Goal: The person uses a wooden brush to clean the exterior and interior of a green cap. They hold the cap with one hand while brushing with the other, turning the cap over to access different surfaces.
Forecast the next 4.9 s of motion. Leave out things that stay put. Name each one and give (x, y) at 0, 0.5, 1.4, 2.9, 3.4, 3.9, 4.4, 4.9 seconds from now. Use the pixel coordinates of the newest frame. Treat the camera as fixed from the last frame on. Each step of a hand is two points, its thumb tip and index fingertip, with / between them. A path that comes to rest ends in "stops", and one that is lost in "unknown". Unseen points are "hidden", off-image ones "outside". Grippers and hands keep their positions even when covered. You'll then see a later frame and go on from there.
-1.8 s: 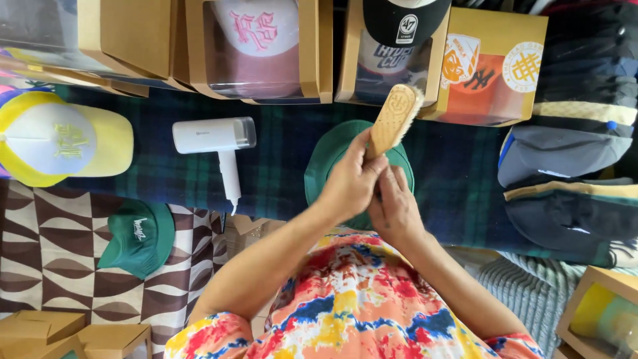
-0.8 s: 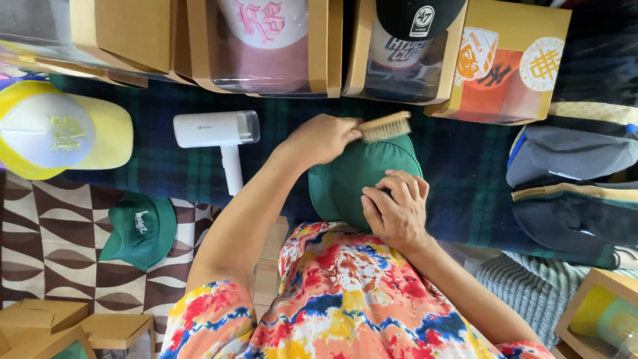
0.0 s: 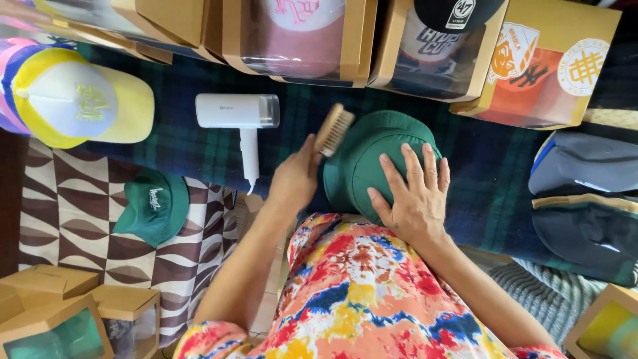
wooden brush: (332, 132) (333, 146) (433, 130) (337, 181) (348, 203) (333, 197) (313, 174) (344, 227)
left hand: (317, 157)/(312, 137) (322, 175)/(315, 152) (403, 122)/(409, 114) (334, 212)/(319, 186) (350, 223)/(351, 217) (332, 213)/(333, 212) (316, 199)/(316, 202) (344, 238)/(348, 224)
right hand: (369, 187)/(380, 154) (369, 185)/(380, 153) (370, 190)/(379, 169) (378, 166)/(389, 139) (379, 167)/(390, 139) (379, 168)/(390, 139) (381, 171)/(393, 150) (373, 250)/(371, 232)

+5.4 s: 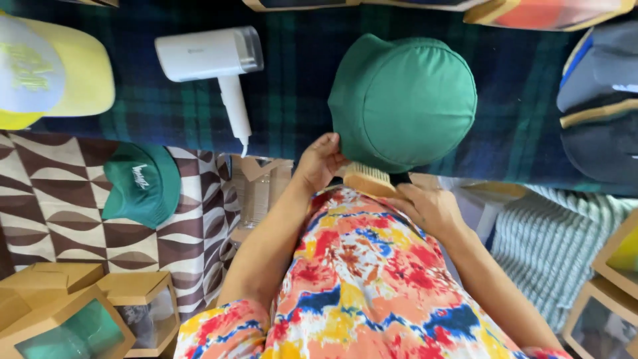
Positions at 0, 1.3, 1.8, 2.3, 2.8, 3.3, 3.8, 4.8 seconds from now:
wooden brush: (370, 182) (383, 179) (351, 158) (405, 169) (431, 165) (439, 157) (418, 153) (443, 148)
left hand: (335, 131)/(339, 135) (340, 139)/(346, 136) (306, 128)/(340, 137) (337, 140)/(340, 136) (329, 137)/(321, 132) (421, 105)/(432, 79) (417, 101)/(435, 79) (414, 104)/(433, 79)
right hand: (391, 196)/(396, 184) (413, 186)/(413, 179) (376, 172)/(386, 166) (426, 179)/(436, 175) (443, 181)/(453, 186) (421, 181)/(399, 189) (404, 177)/(379, 186) (434, 173)/(413, 171)

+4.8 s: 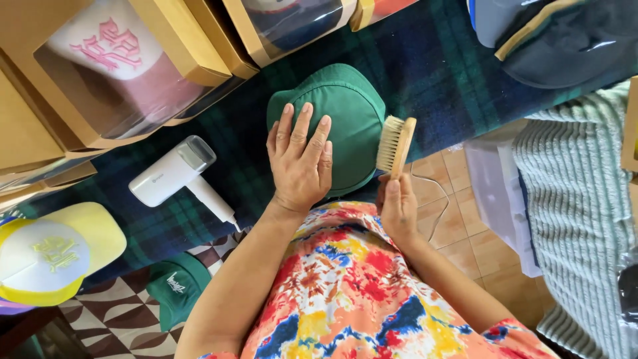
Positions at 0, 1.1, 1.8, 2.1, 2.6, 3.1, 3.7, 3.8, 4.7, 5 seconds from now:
wooden brush: (398, 148) (397, 92) (381, 60) (357, 69) (386, 92) (367, 63) (321, 67) (342, 68) (280, 82) (272, 141)
left hand: (328, 144)/(331, 118) (361, 156)/(360, 132) (364, 157)/(365, 138) (362, 157)/(363, 138) (362, 155)/(361, 137) (360, 153)/(361, 135) (314, 98)/(291, 44) (326, 88)/(326, 62) (276, 113)/(266, 97) (266, 157)/(263, 145)
right hand: (400, 174)/(384, 179) (414, 121)/(403, 121) (405, 83)/(396, 96) (381, 76)/(386, 92) (410, 111)/(405, 129) (382, 75)/(392, 86) (321, 158)/(311, 138) (322, 157)/(312, 140) (315, 155)/(312, 137) (314, 157)/(309, 134)

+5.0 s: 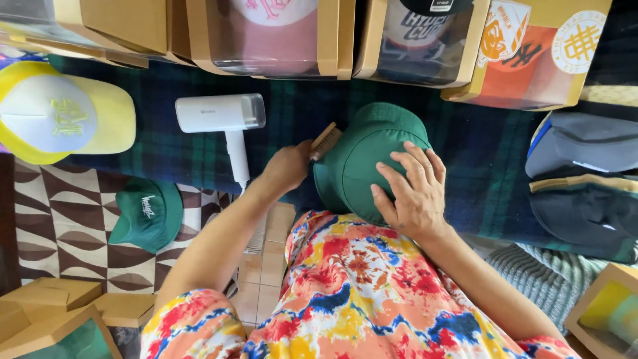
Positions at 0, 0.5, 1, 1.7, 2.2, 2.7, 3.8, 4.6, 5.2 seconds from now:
wooden brush: (324, 142) (314, 141) (384, 124) (398, 119) (330, 125) (320, 154) (331, 170) (336, 141) (391, 103)
left hand: (312, 152)/(314, 140) (307, 165)/(304, 147) (348, 129)/(358, 112) (387, 104)/(379, 108) (307, 152)/(310, 131) (319, 186)/(306, 162) (324, 203)/(311, 177) (320, 174)/(315, 149) (360, 114)/(379, 98)
right hand: (373, 186)/(380, 165) (374, 186)/(381, 166) (379, 188)/(378, 173) (381, 187)/(380, 174) (380, 186)/(380, 170) (375, 180)/(383, 154) (373, 179)/(381, 154) (376, 181)/(386, 161) (384, 186)/(385, 180)

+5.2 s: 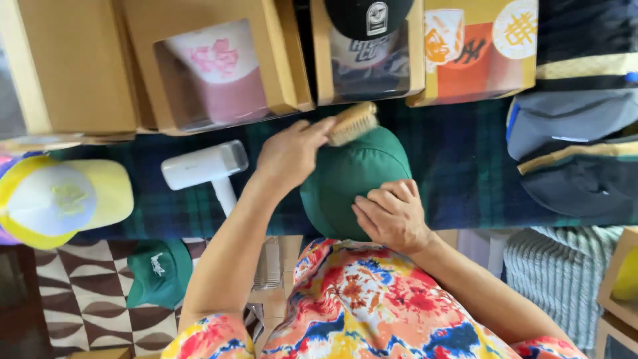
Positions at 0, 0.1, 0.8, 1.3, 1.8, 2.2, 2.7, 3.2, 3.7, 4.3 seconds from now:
wooden brush: (350, 124) (399, 143) (309, 175) (294, 217) (311, 224) (326, 232) (363, 234) (363, 236) (428, 211) (399, 219)
left hand: (324, 140)/(337, 121) (363, 138)/(381, 129) (310, 207)/(298, 188) (313, 239)/(285, 223) (305, 234)/(308, 232) (298, 195)/(318, 193) (310, 198)/(315, 201) (320, 212)/(325, 214) (329, 223)/(332, 224) (322, 222)/(318, 222)
right hand: (355, 205)/(355, 198) (355, 205)/(357, 198) (351, 198)/(354, 177) (354, 204)/(357, 189) (341, 256)/(340, 242) (349, 255)/(360, 252) (396, 246)/(398, 245) (388, 240)/(406, 240) (444, 226)/(460, 232) (430, 238)/(434, 234)

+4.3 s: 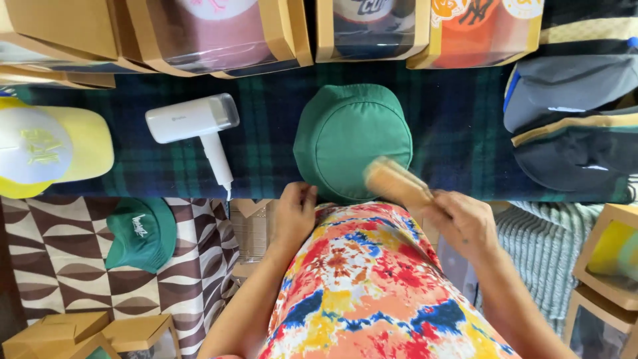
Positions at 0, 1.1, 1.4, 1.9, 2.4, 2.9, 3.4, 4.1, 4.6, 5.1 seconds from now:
wooden brush: (398, 184) (381, 79) (350, 99) (445, 132) (366, 202) (413, 94) (407, 139) (422, 103) (368, 88) (396, 91)
left hand: (317, 189)/(314, 189) (338, 194)/(339, 188) (338, 194)/(340, 190) (334, 197)/(337, 191) (335, 197)/(335, 191) (330, 199)/(324, 197) (337, 171)/(342, 166) (397, 176)/(401, 160) stops
right hand: (428, 203)/(432, 199) (400, 116)/(418, 116) (386, 128)/(395, 128) (454, 170)/(464, 172) (405, 204)/(412, 201) (429, 133)/(443, 145) (426, 169)/(431, 179) (428, 137)/(431, 135) (402, 88)/(398, 91) (421, 110)/(418, 128)

